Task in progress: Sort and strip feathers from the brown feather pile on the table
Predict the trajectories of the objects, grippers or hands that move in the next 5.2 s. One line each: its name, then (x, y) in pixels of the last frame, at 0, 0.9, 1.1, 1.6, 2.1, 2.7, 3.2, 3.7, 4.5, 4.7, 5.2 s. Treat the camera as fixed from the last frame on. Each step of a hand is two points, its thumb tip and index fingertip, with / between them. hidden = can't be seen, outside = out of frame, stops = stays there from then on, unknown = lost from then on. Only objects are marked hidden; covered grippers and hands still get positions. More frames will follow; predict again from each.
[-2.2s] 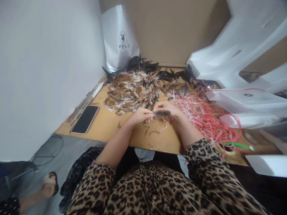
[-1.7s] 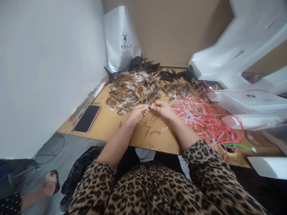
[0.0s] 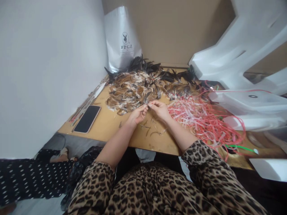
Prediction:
dark brown feather: (148, 100) (153, 105) (154, 105) (154, 104) (155, 105) (156, 105) (153, 108) stops
left hand: (146, 107)/(147, 106) (152, 111)/(152, 112) (152, 110)/(152, 111) (150, 107)/(150, 108) (153, 110)/(154, 110) (153, 110)/(152, 111) (151, 109)/(149, 110) (151, 110)/(150, 111) (151, 112)/(150, 112) stops
right hand: (149, 105)/(150, 107) (151, 106)/(151, 107) (152, 106)/(152, 107) (151, 105)/(152, 106) (152, 106)/(153, 107) (153, 109)/(157, 110) (152, 112)/(152, 113) (151, 111)/(150, 112) (150, 115)/(150, 116) (150, 115)/(150, 116) (151, 113)/(152, 114)

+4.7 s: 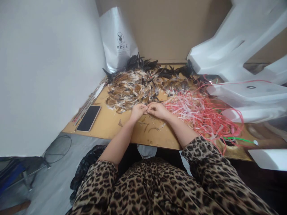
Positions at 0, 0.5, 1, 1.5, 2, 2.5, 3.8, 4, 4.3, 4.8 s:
right hand: (147, 111)/(148, 113) (148, 110)/(149, 110) (147, 109)/(148, 110) (149, 111)/(149, 112) (149, 111)/(149, 111) (149, 111)/(149, 111) (152, 109)/(150, 110) (150, 110)/(148, 109) (150, 111)/(148, 110) (152, 108)/(151, 108)

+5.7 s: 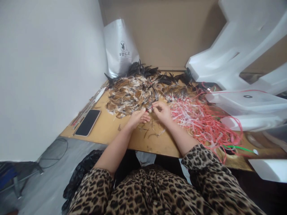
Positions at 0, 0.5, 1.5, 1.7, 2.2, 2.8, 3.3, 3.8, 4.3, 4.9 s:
left hand: (146, 109)/(149, 115) (147, 112)/(146, 112) (149, 114)/(147, 113) (148, 112)/(145, 112) (146, 114)/(146, 114) (146, 112)/(145, 113) stops
right hand: (154, 108)/(153, 108) (149, 113)/(147, 113) (150, 110)/(151, 112) (149, 111)/(151, 113) (149, 113)/(150, 114) (147, 112)/(150, 113) stops

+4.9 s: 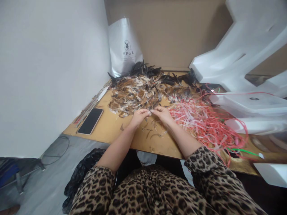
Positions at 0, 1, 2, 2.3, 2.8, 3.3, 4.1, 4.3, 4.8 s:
dark brown feather: (152, 108) (153, 109) (153, 110) (153, 110) (153, 108) (176, 87) hidden hidden hidden
left hand: (151, 112)/(150, 112) (149, 111)/(149, 113) (152, 115)/(150, 115) (152, 113)/(150, 113) (151, 113)/(149, 114) (150, 112)/(150, 112) (148, 110)/(148, 112) (146, 109)/(147, 110) (137, 104)/(138, 106)
right hand: (152, 110)/(154, 112) (152, 111)/(155, 115) (152, 113)/(153, 114) (153, 113)/(155, 114) (152, 112)/(155, 114) (175, 89)/(178, 93) unknown

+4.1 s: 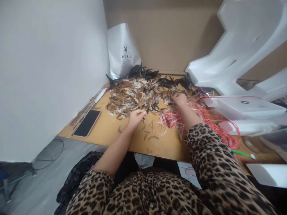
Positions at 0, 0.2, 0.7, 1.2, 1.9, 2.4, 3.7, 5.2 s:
left hand: (146, 112)/(146, 114) (144, 111)/(144, 112) (135, 106)/(136, 108) (135, 106)/(136, 108) (140, 108)/(139, 112) (144, 112)/(143, 116) (144, 114)/(145, 113) (143, 113)/(143, 112)

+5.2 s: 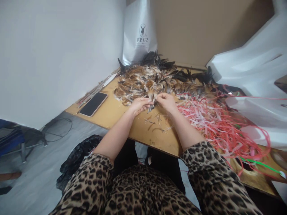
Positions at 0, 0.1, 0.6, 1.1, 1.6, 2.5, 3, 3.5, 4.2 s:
right hand: (155, 97)/(157, 99) (153, 97)/(155, 99) (153, 98)/(154, 100) (154, 105)/(155, 106) (156, 101)/(156, 102) (152, 98)/(153, 99) (153, 99)/(153, 100) (152, 102)/(153, 101) (152, 99)/(153, 99)

